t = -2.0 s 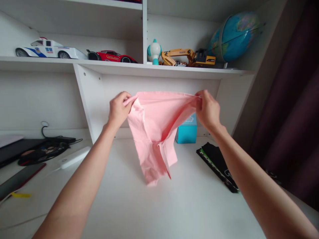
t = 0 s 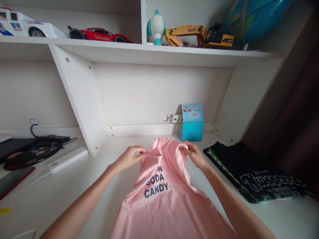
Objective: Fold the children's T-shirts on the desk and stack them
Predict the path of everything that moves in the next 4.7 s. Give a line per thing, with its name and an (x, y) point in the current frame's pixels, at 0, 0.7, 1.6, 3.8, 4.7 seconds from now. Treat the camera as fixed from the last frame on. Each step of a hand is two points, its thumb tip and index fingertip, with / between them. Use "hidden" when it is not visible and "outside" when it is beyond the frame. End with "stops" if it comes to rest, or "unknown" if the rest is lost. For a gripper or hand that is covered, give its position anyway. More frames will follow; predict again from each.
pink children's T-shirt: (164, 196) (156, 191) (156, 185) (156, 188) (154, 187)
left hand: (146, 156)/(146, 158) (142, 164)/(141, 152) (146, 187)/(146, 170) unknown
right hand: (180, 149)/(185, 152) (173, 164)/(172, 153) (178, 188)/(178, 170) (212, 214)/(204, 212) (179, 150)/(181, 143)

